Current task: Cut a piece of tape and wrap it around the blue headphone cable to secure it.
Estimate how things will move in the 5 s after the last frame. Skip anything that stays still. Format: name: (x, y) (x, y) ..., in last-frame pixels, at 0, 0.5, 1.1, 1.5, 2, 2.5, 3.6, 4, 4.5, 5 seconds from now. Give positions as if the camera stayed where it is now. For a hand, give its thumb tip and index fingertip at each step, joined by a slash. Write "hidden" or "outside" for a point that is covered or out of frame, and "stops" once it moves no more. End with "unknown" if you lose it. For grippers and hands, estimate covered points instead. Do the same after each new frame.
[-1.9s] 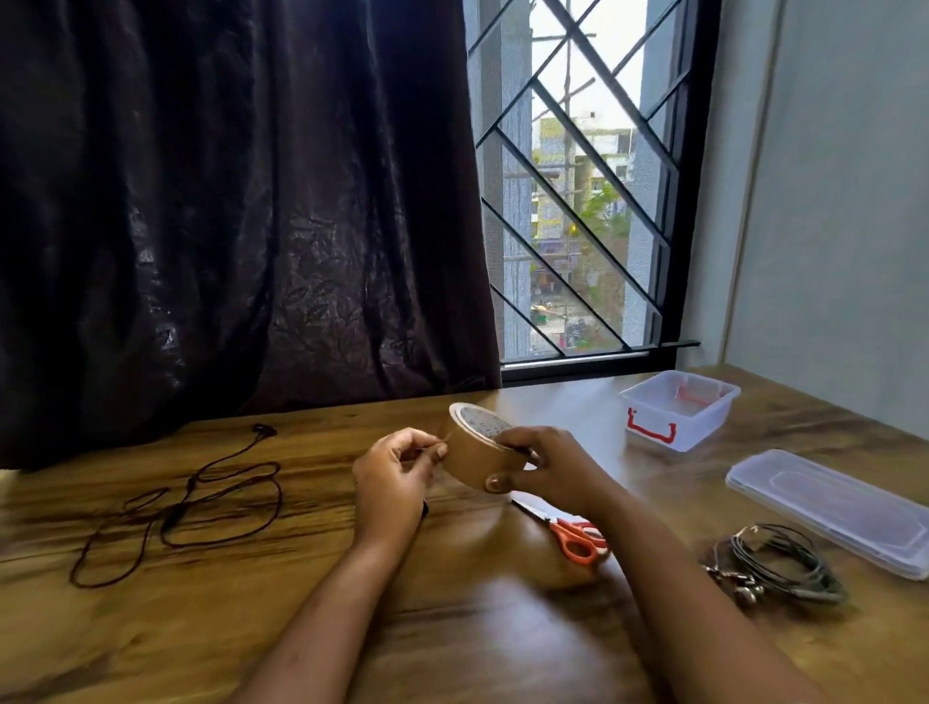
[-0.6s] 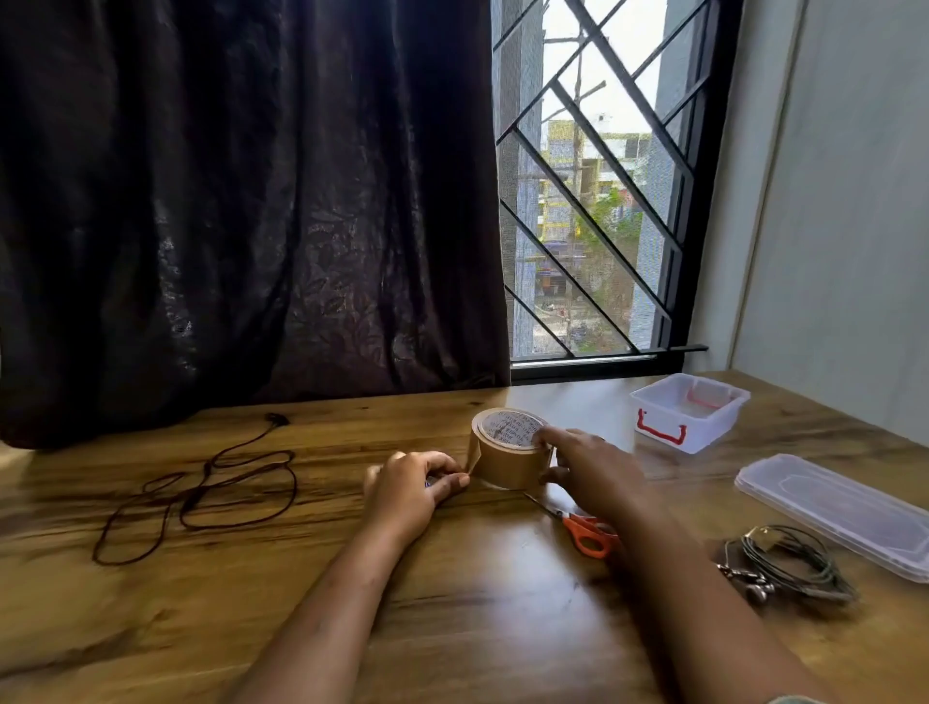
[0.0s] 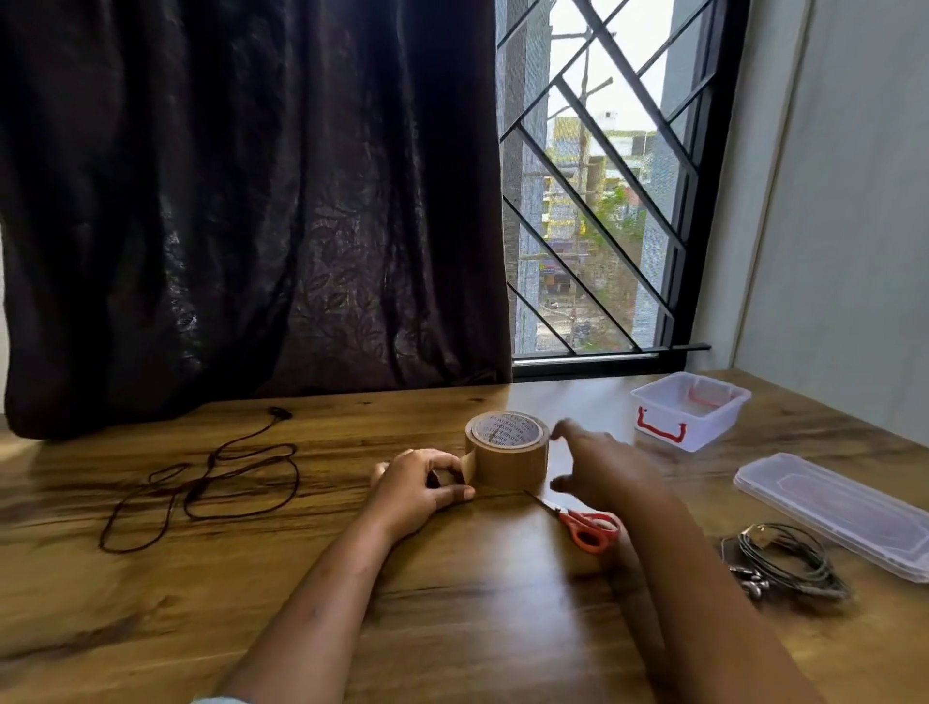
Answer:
orange-handled scissors: (575, 521) (564, 529) (535, 532) (529, 502) (529, 503) (522, 501) (520, 500) (523, 500) (529, 495) (535, 494)
left hand: (480, 486)/(472, 473) (475, 487)/(476, 472) (470, 484)/(473, 472) (473, 486)/(474, 469) (502, 476)/(489, 458) (499, 489)/(502, 461) (500, 487)/(498, 450) (503, 486)/(498, 450) (486, 479)/(493, 448) (471, 461)/(477, 445)
right hand: (550, 481)/(554, 437) (584, 542)/(569, 521) (552, 518)/(540, 501) (549, 522)/(544, 517) (511, 524)/(543, 519) (507, 514)/(544, 520) (504, 506)/(518, 523) (517, 504)/(520, 511) (534, 499)/(525, 502) (544, 507)/(538, 507)

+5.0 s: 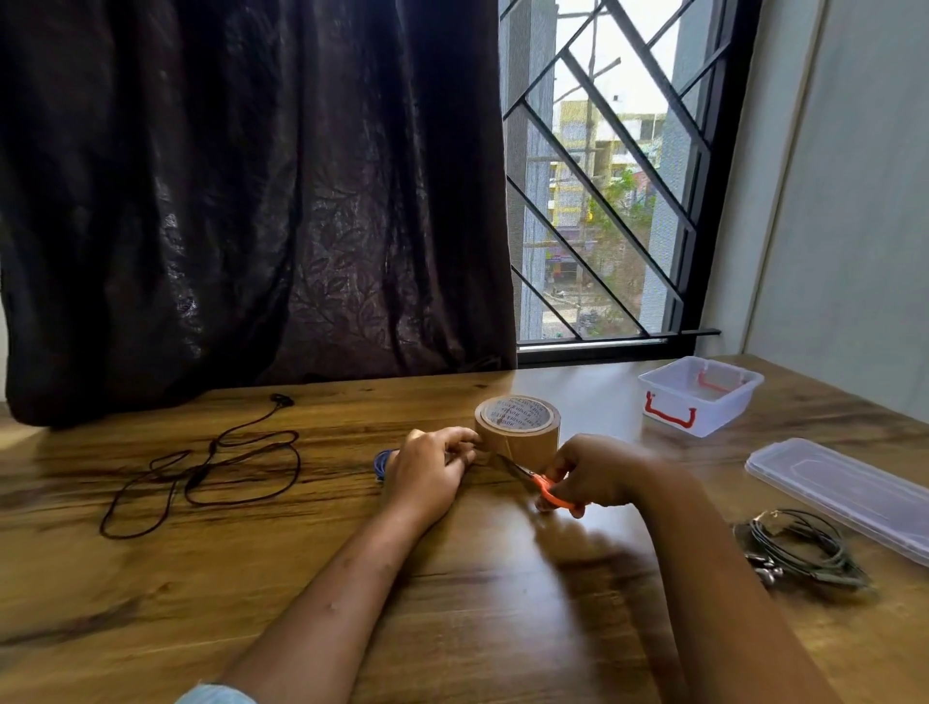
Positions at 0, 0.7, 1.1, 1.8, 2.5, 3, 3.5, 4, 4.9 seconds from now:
orange-handled scissors: (540, 480) (540, 446) (501, 433) (487, 439) (579, 393) (594, 475) (600, 470) (607, 465) (607, 465)
small piece of brown tape: hidden hidden hidden hidden (467, 444) (482, 439) (483, 434) (470, 418) (428, 430)
coiled blue headphone cable: (385, 464) (385, 464) (385, 464) (385, 464) (385, 464) (385, 464) (385, 464) (385, 464) (408, 470)
left hand: (474, 447)/(480, 431) (472, 459)/(475, 440) (474, 459)/(473, 462) (474, 448)/(474, 456) (465, 437)/(466, 440) (476, 427)/(475, 425) (476, 430)/(482, 419) (462, 431)/(466, 398) (396, 452)/(386, 449)
right hand: (549, 493)/(543, 493) (548, 478)/(545, 441) (512, 400)/(493, 400) (467, 398)/(467, 390) (582, 411)/(602, 384) (592, 440)/(588, 433) (546, 427)/(544, 401) (481, 422)/(471, 421) (436, 431)/(432, 408)

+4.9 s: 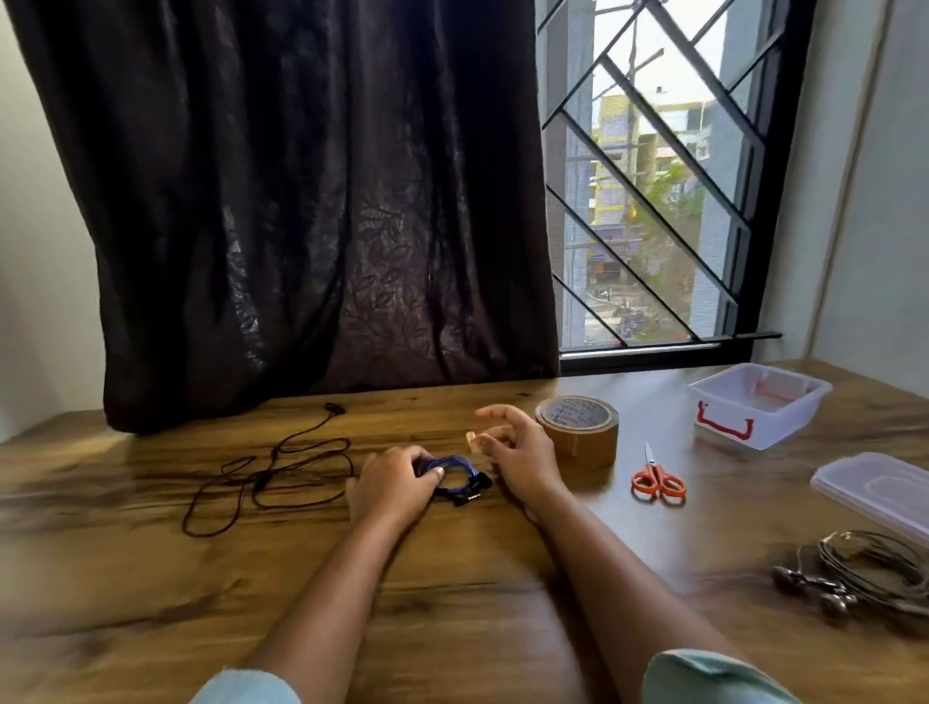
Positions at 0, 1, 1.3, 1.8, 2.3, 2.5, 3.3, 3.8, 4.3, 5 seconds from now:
small piece of brown tape: (473, 440) hidden hidden hidden hidden hidden (457, 431) (463, 430) (469, 430) (470, 441)
coiled blue headphone cable: (454, 479) (451, 462) (450, 458) (444, 455) (450, 456) (452, 456) (444, 456) (449, 456) stops
left hand: (442, 461)/(432, 458) (466, 442)/(472, 430) (470, 432)/(465, 415) (473, 435)/(469, 412) (470, 427)/(473, 405) (470, 428)/(473, 404) (451, 430)/(462, 416) (457, 437)/(472, 416) (459, 446)/(477, 416) (462, 439)/(467, 417)
right hand: (480, 441)/(476, 418) (463, 435)/(439, 421) (466, 434)/(436, 418) (467, 440)/(448, 414) (462, 430)/(455, 410) (468, 431)/(457, 410) (459, 435)/(450, 394) (468, 445)/(451, 415) (467, 441)/(464, 421) (467, 429)/(461, 410)

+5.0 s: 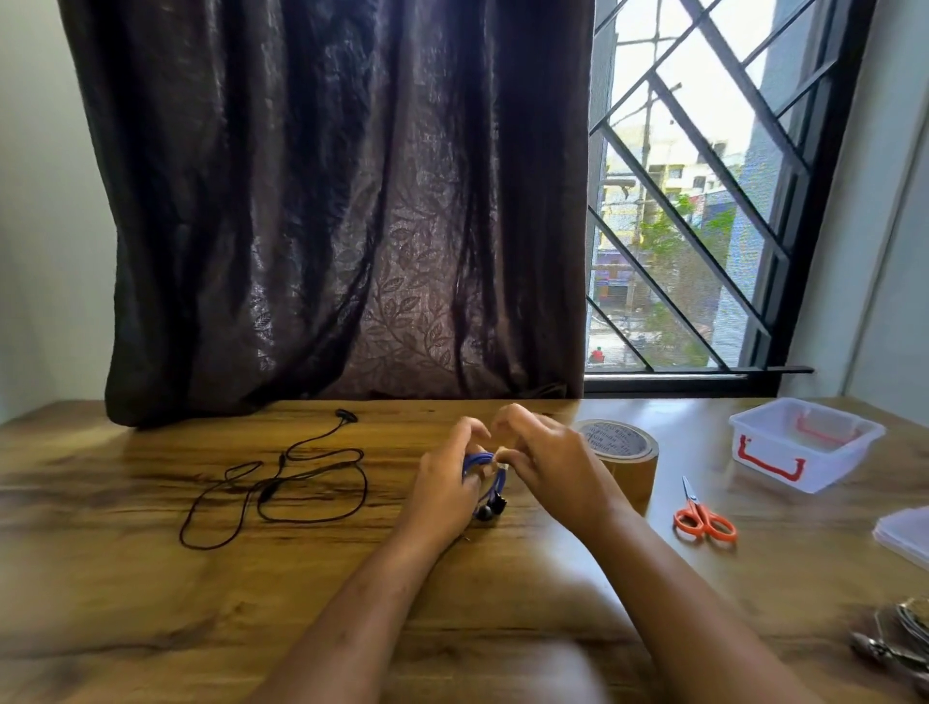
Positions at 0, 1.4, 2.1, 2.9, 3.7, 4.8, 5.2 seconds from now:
small piece of brown tape: (501, 463) hidden hidden (486, 446) (491, 435) (477, 428) (486, 415)
coiled blue headphone cable: (486, 482) (491, 485) (478, 475) (485, 478) (492, 467) (491, 452) (491, 438)
left hand: (490, 460)/(499, 437) (490, 457)/(476, 411) (471, 450)/(473, 416) (478, 445)/(489, 444) (501, 448)/(498, 428) (484, 444)/(487, 443) (481, 447)/(487, 450)
right hand: (498, 450)/(494, 428) (494, 458)/(489, 450) (493, 449)/(487, 444) (487, 448)/(472, 455) (498, 431)/(494, 437) (506, 444)/(514, 435) (517, 429)/(532, 427)

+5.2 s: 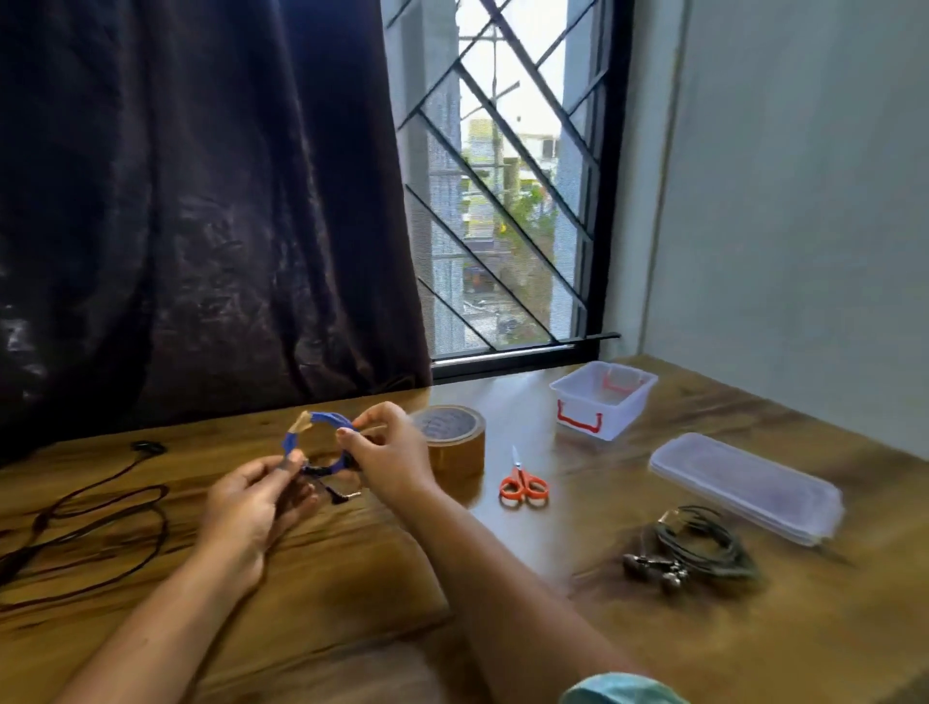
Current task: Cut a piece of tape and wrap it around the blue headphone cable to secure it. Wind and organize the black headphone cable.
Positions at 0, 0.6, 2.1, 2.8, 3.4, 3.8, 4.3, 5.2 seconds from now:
small piece of brown tape: (300, 422) (424, 471) (533, 539) stops
coiled blue headphone cable: (321, 444) (453, 498) (536, 573) stops
black headphone cable: (73, 530) (73, 530) (73, 530) (151, 529) (202, 477) (192, 494) (192, 496) (243, 506)
left hand: (300, 457)/(305, 460) (414, 494)/(426, 508) (1, 592)/(32, 574) (140, 527)/(154, 505) (143, 481)/(157, 475) (116, 458)/(129, 462) (138, 466)/(140, 452) (201, 459)/(226, 430)
right hand: (337, 431)/(353, 427) (470, 479)/(481, 475) (95, 601)/(107, 551) (171, 529)/(173, 513) (289, 434)/(274, 440) (284, 466)/(280, 415) (267, 421)/(232, 445) (253, 409)/(218, 432)

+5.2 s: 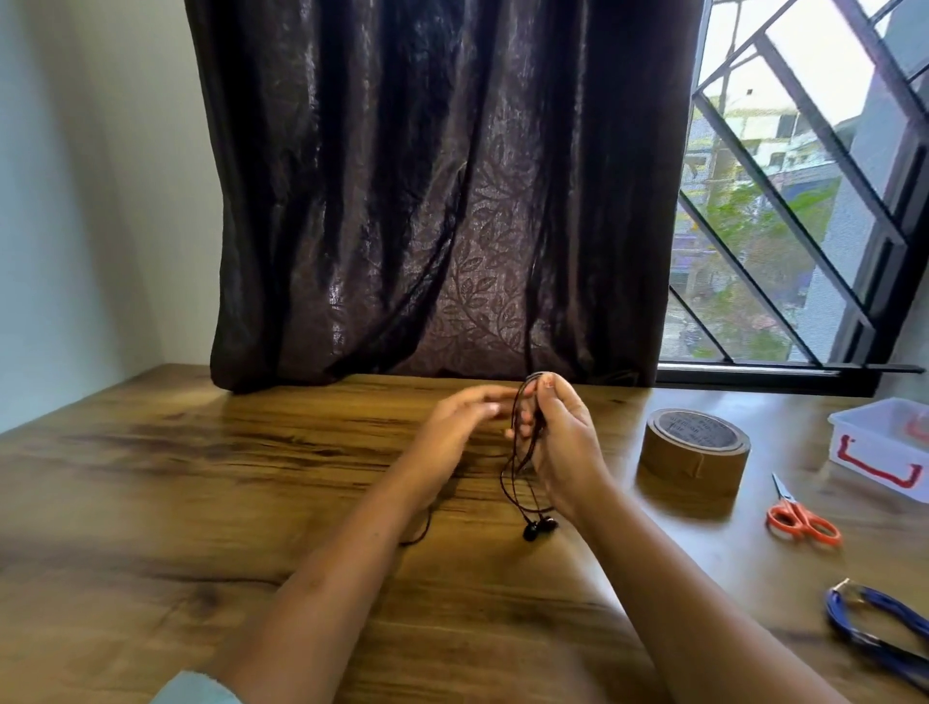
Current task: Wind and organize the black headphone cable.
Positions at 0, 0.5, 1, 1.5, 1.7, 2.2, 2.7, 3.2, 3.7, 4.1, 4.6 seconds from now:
black headphone cable: (523, 457) (480, 465) (450, 476) (451, 481) (454, 478) (454, 468) (461, 504) (455, 489) (463, 501) (446, 466) (471, 471)
left hand: (501, 410)/(525, 391) (475, 393)/(482, 414) (286, 400)/(294, 391) (443, 400)/(453, 389) (492, 405)/(510, 419) (391, 390)/(395, 409) (510, 412)/(519, 420) (425, 436)/(426, 432) (507, 430)/(517, 430) (429, 404)/(425, 419) (484, 401)/(480, 411)
right hand: (542, 376)/(518, 391) (589, 373)/(562, 388) (528, 402)/(523, 420) (517, 408)/(513, 422) (491, 416)/(483, 423) (544, 394)/(546, 417) (496, 414)/(485, 421) (551, 389)/(551, 407) (529, 355)/(525, 385) (666, 344)/(662, 388) (506, 404)/(494, 421)

